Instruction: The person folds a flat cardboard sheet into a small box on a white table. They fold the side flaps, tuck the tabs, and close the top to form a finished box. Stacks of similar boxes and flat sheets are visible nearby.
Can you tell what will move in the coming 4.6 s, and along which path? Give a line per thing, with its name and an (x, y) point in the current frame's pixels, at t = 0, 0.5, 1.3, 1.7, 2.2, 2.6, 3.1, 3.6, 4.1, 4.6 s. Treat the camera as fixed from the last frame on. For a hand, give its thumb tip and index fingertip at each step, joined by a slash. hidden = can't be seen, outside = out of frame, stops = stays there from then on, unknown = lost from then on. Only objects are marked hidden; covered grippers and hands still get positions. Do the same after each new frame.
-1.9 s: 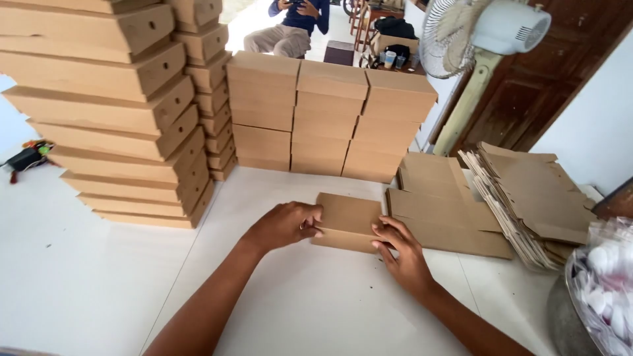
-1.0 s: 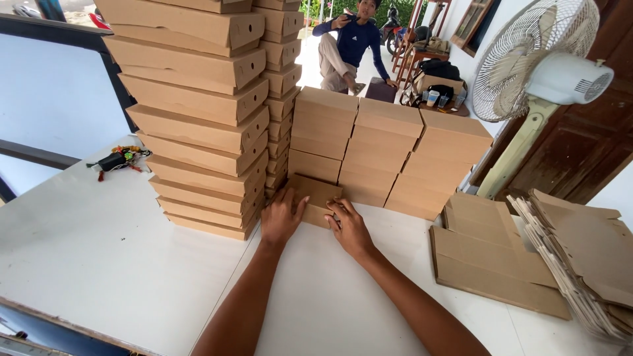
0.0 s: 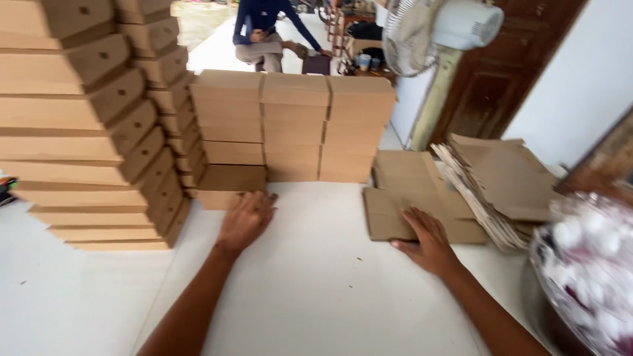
flat die-cut cardboard sheet: (415, 200) (424, 210) (409, 207) (402, 212) (346, 272) (308, 281) (303, 278) (301, 275) (297, 274) (308, 270)
left hand: (273, 206)/(271, 202) (299, 251)/(311, 246) (303, 254)/(311, 254) (304, 236)/(306, 225) (315, 308)/(340, 285) (296, 315)/(285, 300) (308, 333)/(306, 301) (308, 339)/(308, 308) (310, 335)/(298, 312) (302, 342)/(302, 315)
right hand: (395, 244)/(402, 212) (397, 244)/(398, 226) (402, 238)/(411, 241) (398, 227)/(405, 232) (336, 307)/(336, 295) (347, 302)/(335, 298) (330, 299)/(327, 292) (333, 298)/(326, 295) (314, 342)/(311, 298) (319, 318)/(326, 313)

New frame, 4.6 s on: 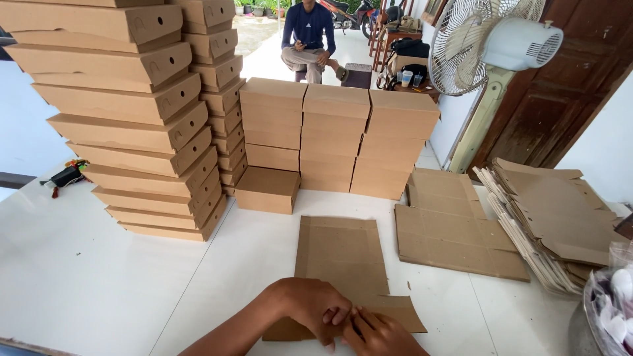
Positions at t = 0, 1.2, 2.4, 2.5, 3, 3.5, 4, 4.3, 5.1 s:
left hand: (328, 353)/(328, 326) (336, 272)/(326, 270) (352, 314)/(350, 262) (345, 320)/(350, 263) (342, 318)/(350, 256) (331, 265)/(330, 234) stops
right hand: (344, 329)/(351, 325) (355, 311)/(344, 283) (353, 313)/(351, 274) stops

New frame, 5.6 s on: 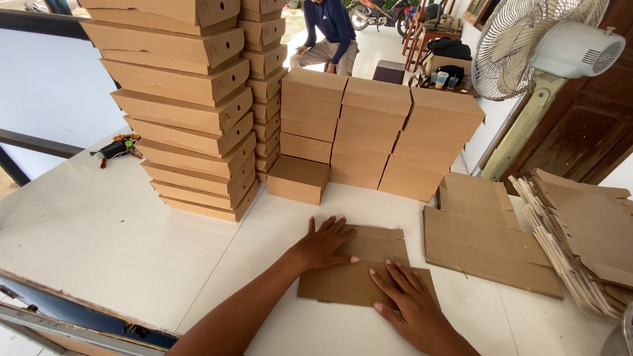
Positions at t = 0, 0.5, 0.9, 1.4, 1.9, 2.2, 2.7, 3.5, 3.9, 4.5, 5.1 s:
left hand: (358, 260)/(356, 231) (357, 257)/(353, 228) (363, 278)/(358, 231) (379, 286)/(380, 251) (364, 259)/(357, 226) (370, 271)/(366, 236) (364, 260)/(357, 227) stops
right hand: (376, 305)/(371, 270) (372, 315)/(362, 285) (377, 303)/(371, 270) (375, 303)/(375, 267) (375, 302)/(374, 266) (374, 303)/(373, 267) (378, 304)/(375, 269) (366, 324)/(352, 290) stops

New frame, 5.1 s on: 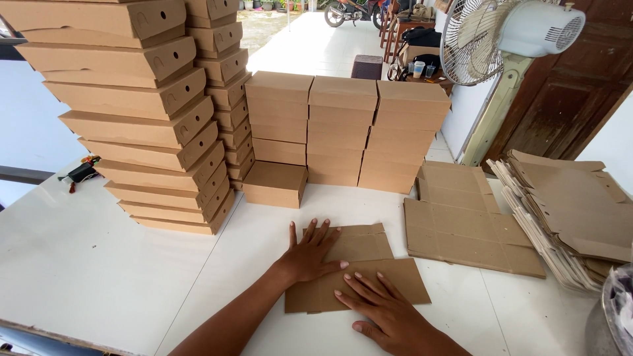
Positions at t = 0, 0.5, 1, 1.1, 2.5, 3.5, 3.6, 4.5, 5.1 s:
flat die-cut cardboard sheet: (351, 269) (347, 268) (343, 269) (343, 270) (350, 274) (350, 301) (354, 297) (359, 293) (363, 286)
right hand: (352, 324)/(336, 292) (372, 292)/(365, 259) (373, 294)/(366, 260) (373, 293)/(366, 260) (365, 305)/(366, 261) (376, 350)/(363, 336) (381, 328)/(365, 309) (376, 269)/(378, 241) (398, 234)/(388, 234)

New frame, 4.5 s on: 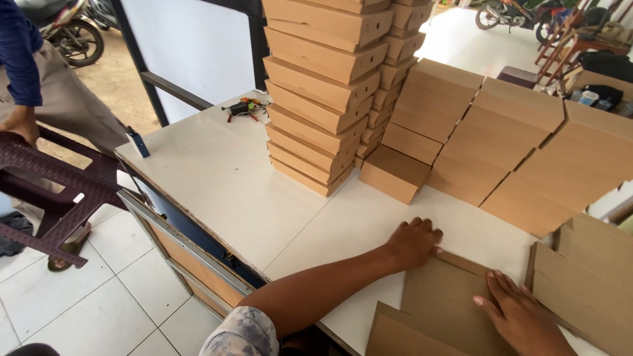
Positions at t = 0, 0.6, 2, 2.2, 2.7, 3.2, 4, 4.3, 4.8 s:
flat die-cut cardboard sheet: (447, 314) (472, 310) (474, 336) (475, 336) (477, 334) (474, 330) (476, 325) (459, 296) (453, 300)
left hand: (438, 250)/(434, 242) (477, 259)/(466, 253) (473, 332)/(491, 293) (463, 325)/(483, 294) (491, 338)/(515, 312) (487, 321)/(498, 283) (480, 329)/(504, 286) (458, 304)/(489, 268) (433, 230)/(480, 238)
right hand: (476, 300)/(487, 273) (533, 277)/(521, 272) (466, 333)/(501, 332) (500, 340)/(533, 345) (496, 341)/(530, 342) (500, 336)/(533, 341) (492, 319)/(498, 304) (477, 325)/(482, 335) (420, 342)/(412, 311)

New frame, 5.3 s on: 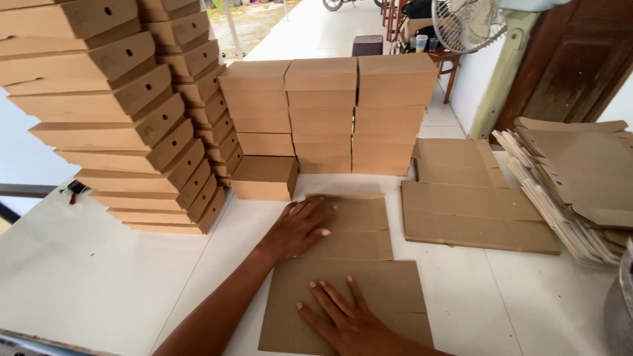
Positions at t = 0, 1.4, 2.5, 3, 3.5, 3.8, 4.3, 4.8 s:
flat die-cut cardboard sheet: (346, 275) (371, 268) (365, 266) (370, 269) stops
left hand: (328, 232)/(334, 209) (325, 276)/(347, 246) (321, 272)/(347, 247) (296, 301)/(339, 262) (295, 290)/(335, 260) (300, 297)/(337, 262) (274, 260)/(329, 260) (341, 277)/(328, 270)
right hand: outside/(299, 306) (332, 329)/(340, 323) outside/(290, 327) (331, 353)/(306, 311) (329, 334)/(317, 309) (328, 329)/(339, 310) (336, 314)/(357, 313) (333, 316)/(353, 322)

